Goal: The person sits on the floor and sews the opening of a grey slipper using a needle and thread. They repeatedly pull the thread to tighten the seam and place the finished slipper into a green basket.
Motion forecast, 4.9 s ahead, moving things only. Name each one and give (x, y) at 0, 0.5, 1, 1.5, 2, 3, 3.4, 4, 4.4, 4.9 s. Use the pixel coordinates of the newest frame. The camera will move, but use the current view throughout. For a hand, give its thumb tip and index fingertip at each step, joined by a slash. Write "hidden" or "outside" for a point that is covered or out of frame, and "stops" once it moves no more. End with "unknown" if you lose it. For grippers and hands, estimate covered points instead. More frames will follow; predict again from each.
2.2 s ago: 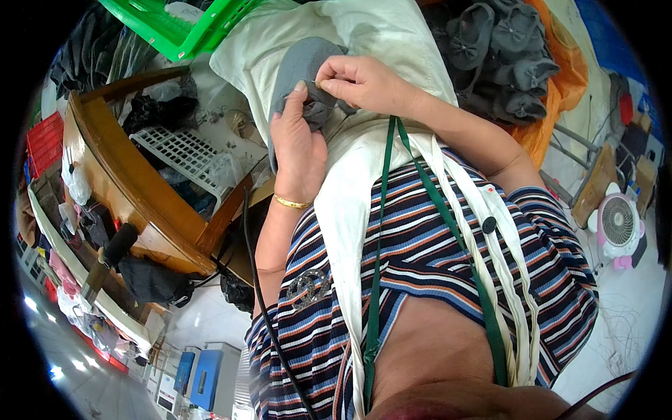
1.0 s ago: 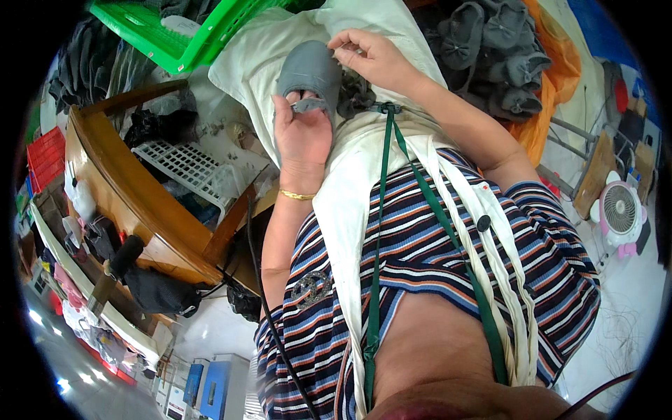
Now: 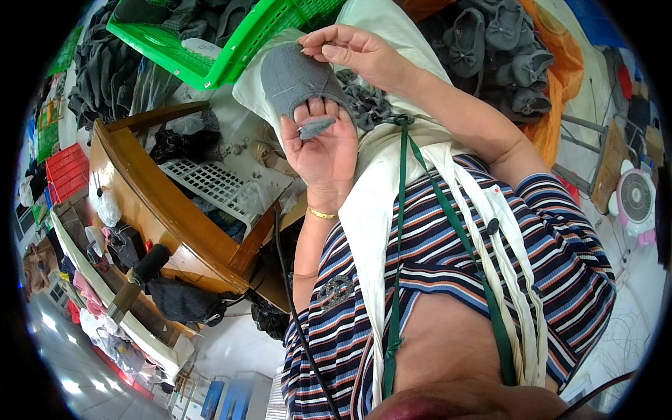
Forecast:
grey slipper: (301, 86) (306, 86) (310, 83) (314, 79) (316, 79) (326, 99) (329, 99) (325, 94) stops
small grey fabric bow: (316, 127) (315, 109) (316, 109) (319, 106) (324, 103) (334, 127) (331, 125) (332, 121) stops
sewing needle with thread: (299, 43) (298, 53) (317, 55) (325, 60) (329, 82) (333, 107) (343, 101) (334, 96) stops
left hand: (283, 117)/(306, 129) (282, 107)/(298, 98) (281, 107)/(302, 96) (284, 104)/(307, 95) (288, 102)/(316, 86) (302, 115)/(324, 110) (312, 107)/(326, 98) (317, 102)/(324, 98) (318, 103)/(326, 98) (320, 102)/(330, 97)
right hand: (326, 51)/(305, 43) (316, 61)/(301, 57) (332, 51)/(322, 51) (327, 59)/(326, 65) (332, 85)/(346, 82) (338, 107)/(347, 101) (348, 92)/(351, 96) (342, 94)/(344, 96) stops

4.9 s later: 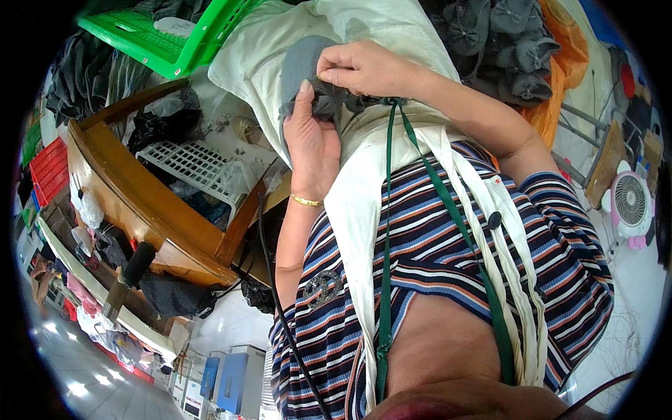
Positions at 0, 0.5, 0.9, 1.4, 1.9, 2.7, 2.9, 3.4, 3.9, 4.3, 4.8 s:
grey slipper: (307, 73) (308, 72) (305, 72) (305, 71) (302, 75) (308, 52) (320, 62) (320, 60) (319, 61) (319, 63) (329, 60)
small grey fabric bow: (318, 105) (318, 103) (325, 103) (320, 103) (328, 106) (314, 77) (304, 84) (321, 83) (324, 95) (327, 96) (340, 94)
sewing needle with thread: (316, 77) (319, 78) (319, 78) (319, 79) (309, 77) (394, 16) (410, 6) (375, 45) (338, 92) (338, 94) (349, 93)
left hand: (301, 85)/(312, 78) (301, 84)/(310, 78) (309, 85)/(316, 79) (304, 85)/(312, 82) (318, 84)/(321, 78) (321, 85)/(314, 75) (325, 78)/(318, 66) (336, 91)/(334, 86) (316, 96)/(328, 89) (319, 97)/(331, 90) (330, 97)/(342, 89)
right hand: (326, 78)/(332, 80) (335, 81)/(330, 80) (331, 81)/(335, 82) (334, 81)/(332, 81) (319, 77)/(320, 67) outside/(411, 2) outside/(419, 7) outside (353, 94)/(346, 90) (353, 95)/(344, 92) (366, 94)/(356, 89)

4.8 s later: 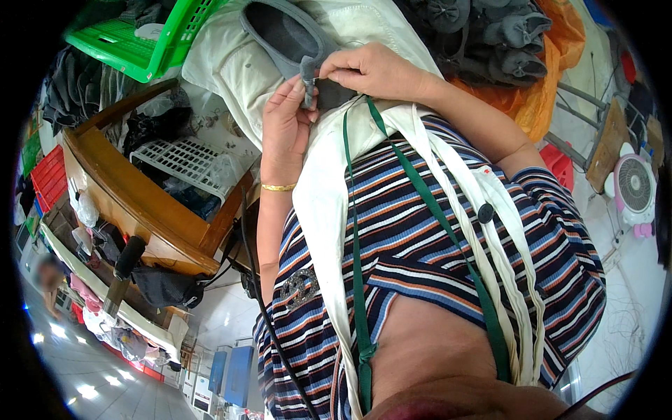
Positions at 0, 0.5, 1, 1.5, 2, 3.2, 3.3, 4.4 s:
left hand: (298, 83)/(311, 74) (294, 84)/(303, 76) (295, 82)/(301, 77) (314, 82)/(319, 78) (313, 79)/(318, 80) (304, 80)/(312, 76) stops
right hand: (334, 77)/(324, 73) (324, 78)/(317, 77) (325, 77)/(320, 75) (321, 71)/(317, 65) (323, 70)/(318, 64) (343, 79)/(334, 76) stops

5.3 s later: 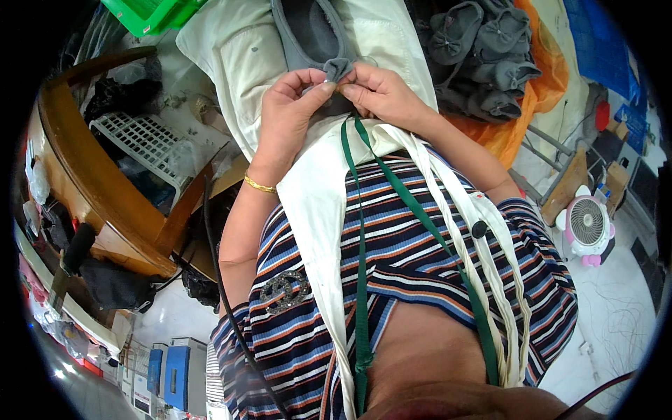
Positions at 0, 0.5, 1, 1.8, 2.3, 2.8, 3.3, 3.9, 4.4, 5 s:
grey slipper: (317, 42) (315, 43) (314, 41) (314, 46) (303, 48) (311, 65) (312, 71) (315, 69) (305, 72) (311, 52)
small grey fabric bow: (333, 73) (336, 73) (340, 76) (342, 92) (316, 80) (322, 107) (326, 113) (331, 111) (332, 117) (338, 108)
sewing needle with thread: (337, 85) (339, 86) (332, 71) (396, 60) (380, 30) (319, 81) (326, 104) (328, 103) (311, 100) (307, 97)
left hand: (328, 85)/(326, 77) (331, 87)/(330, 80) (339, 89)/(339, 82) (339, 103)/(335, 91) (307, 89)/(305, 82) (311, 117)/(313, 104) (313, 128)/(321, 117) (319, 125)/(324, 114) (318, 127)/(328, 112) (318, 125)/(329, 108)
right hand: (343, 90)/(339, 92) (341, 88)/(338, 84) (337, 81)/(333, 74) (403, 76)/(389, 88) (387, 27)/(376, 36) (326, 86)/(325, 84) (343, 103)/(334, 97) (345, 100)/(335, 98) (316, 98)/(324, 91) (315, 100)/(320, 95)

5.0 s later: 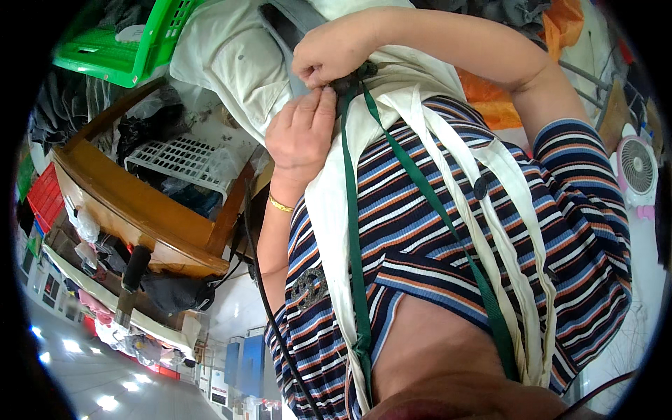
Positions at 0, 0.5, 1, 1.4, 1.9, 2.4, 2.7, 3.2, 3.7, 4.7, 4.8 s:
grey slipper: (291, 42) (297, 67) (304, 61) (301, 64) (302, 64) (302, 65) (299, 66) (293, 58) (295, 73) (293, 59) (294, 60)
small grey fabric bow: (338, 86) (319, 90) (323, 93) (313, 94) (315, 95) (315, 98) (316, 103) (324, 92) (322, 93) (321, 98) (321, 99)
sewing needle with thread: (308, 83) (276, 39) (298, 60) (316, 79) (322, 89) (321, 92) (313, 91) (304, 79) (269, 51) (296, 82) (299, 82)
left hand: (324, 107)/(328, 89) (314, 101)/(309, 91) (317, 101)/(315, 92) (313, 103)/(302, 94) (312, 105)/(304, 98) (309, 110)/(305, 101) (311, 115)/(310, 102) (311, 115)/(315, 97) (314, 112)/(314, 95) (312, 105)/(313, 93) (312, 105)/(313, 92)
right hand: (316, 84)/(321, 78) (274, 30)/(280, 47) outside (325, 79)/(327, 77) (339, 90)/(332, 88) (332, 91)/(333, 86) (319, 89)/(326, 82) (312, 81)/(319, 77) (271, 53)/(282, 59) (327, 79)/(309, 78) (325, 80)/(316, 77)

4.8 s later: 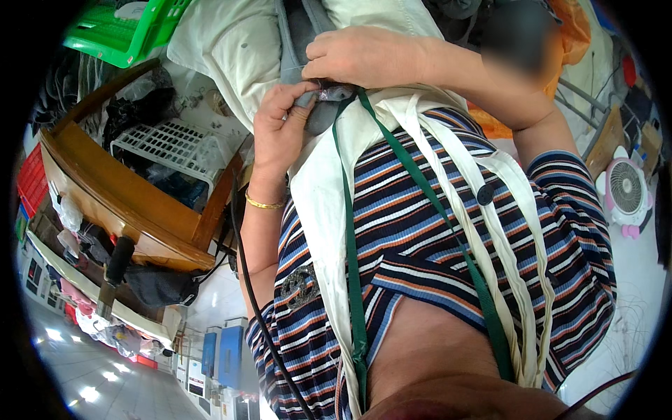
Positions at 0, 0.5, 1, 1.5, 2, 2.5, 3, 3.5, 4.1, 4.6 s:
grey slipper: (299, 52) (302, 50) (306, 61) (313, 65) (310, 72) (213, 34) (250, 67) (244, 74) (240, 74) (244, 77)
small grey fabric bow: (323, 96) (323, 92) (324, 92) (329, 87) (340, 87) (180, 78) (231, 35) (224, 44) (224, 53) (229, 58)
sewing needle with thread: (302, 76) (304, 62) (292, 19) (275, 9) (272, 27) outside outside (222, 8) (222, 23) (228, 31)
left hand: (313, 100)/(315, 88) (316, 101)/(314, 88) (319, 100)/(315, 89) (323, 102)/(320, 93) (325, 119)/(313, 121) (137, 91)/(128, 88) (188, 24)/(195, 20) (225, 52)/(210, 50) (226, 63)/(214, 56) (231, 64)/(221, 60)
right hand: (330, 76)/(321, 73) (335, 70)/(338, 65) (306, 51)/(310, 44) (269, 17)/(280, 27) (279, 19)/(289, 35) (304, 6)/(307, 3) outside (236, 42)/(235, 27) (238, 55)/(224, 40) (242, 56)/(240, 45)

